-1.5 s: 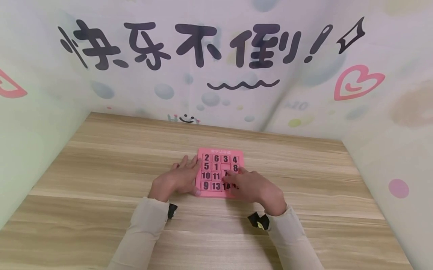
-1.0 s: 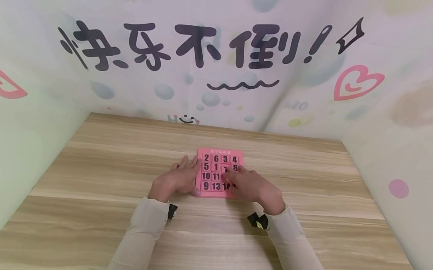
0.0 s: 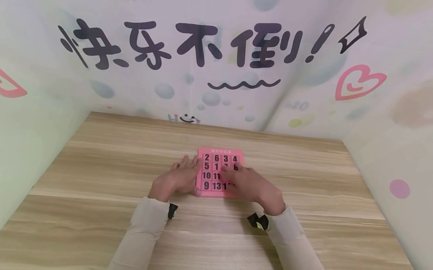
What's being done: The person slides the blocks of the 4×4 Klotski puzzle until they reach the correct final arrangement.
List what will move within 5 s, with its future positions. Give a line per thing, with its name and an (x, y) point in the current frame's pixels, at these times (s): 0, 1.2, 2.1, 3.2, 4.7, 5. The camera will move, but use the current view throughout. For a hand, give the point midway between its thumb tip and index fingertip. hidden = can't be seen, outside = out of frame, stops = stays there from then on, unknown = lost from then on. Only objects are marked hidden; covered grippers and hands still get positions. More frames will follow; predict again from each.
pink number 11 tile: (216, 176) (221, 176) (226, 176) hidden (226, 176) hidden
right hand: (220, 179) (218, 184) (223, 185) (209, 183) (214, 183) (215, 182)

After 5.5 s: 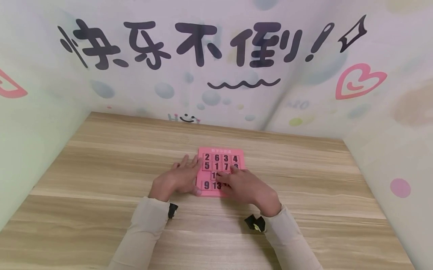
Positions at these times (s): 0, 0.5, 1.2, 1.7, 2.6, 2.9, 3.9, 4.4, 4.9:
pink number 5 tile: (207, 166) (207, 166) (207, 166) (207, 169) (207, 174) stops
right hand: (217, 182) (213, 177) (207, 175) (209, 177) (210, 181) (210, 181) (218, 176) stops

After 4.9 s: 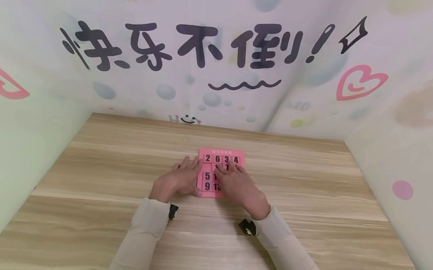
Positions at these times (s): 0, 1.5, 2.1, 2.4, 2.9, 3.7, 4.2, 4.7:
pink number 1 tile: (216, 167) (208, 167) stops
right hand: (217, 176) (208, 177) (212, 169) (212, 170) (213, 170) (216, 173) stops

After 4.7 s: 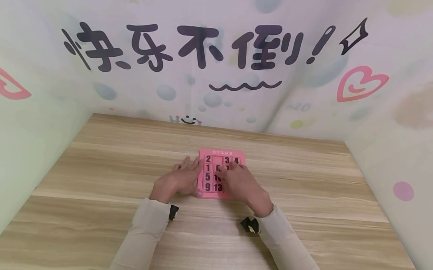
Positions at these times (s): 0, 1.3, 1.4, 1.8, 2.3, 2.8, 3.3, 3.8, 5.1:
pink number 2 tile: (208, 159) (208, 159) (208, 159) (208, 160) (208, 159) (209, 159) (212, 160) (215, 159) (218, 160)
right hand: (217, 174) (215, 164) (214, 165) (210, 168) (210, 169) (211, 169) (213, 168) (216, 168) (220, 168)

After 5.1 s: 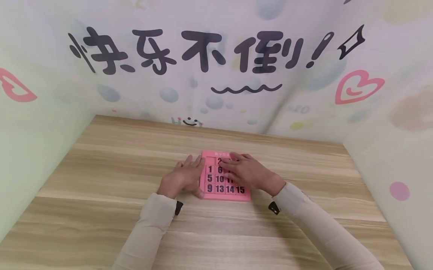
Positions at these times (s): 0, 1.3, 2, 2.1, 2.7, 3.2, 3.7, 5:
pink number 1 tile: (210, 170) (210, 169) (210, 168) (210, 168) (210, 165) (210, 163) stops
right hand: (221, 168) (209, 180) stops

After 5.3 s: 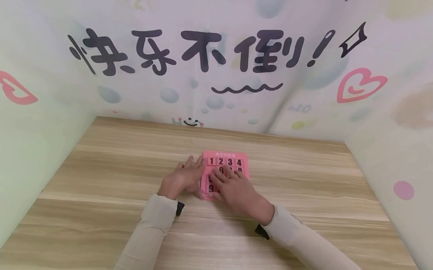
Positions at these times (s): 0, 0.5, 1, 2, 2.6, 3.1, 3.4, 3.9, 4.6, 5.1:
pink number 5 tile: (210, 179) (210, 179) (211, 178) (211, 175) (211, 174) (211, 172) stops

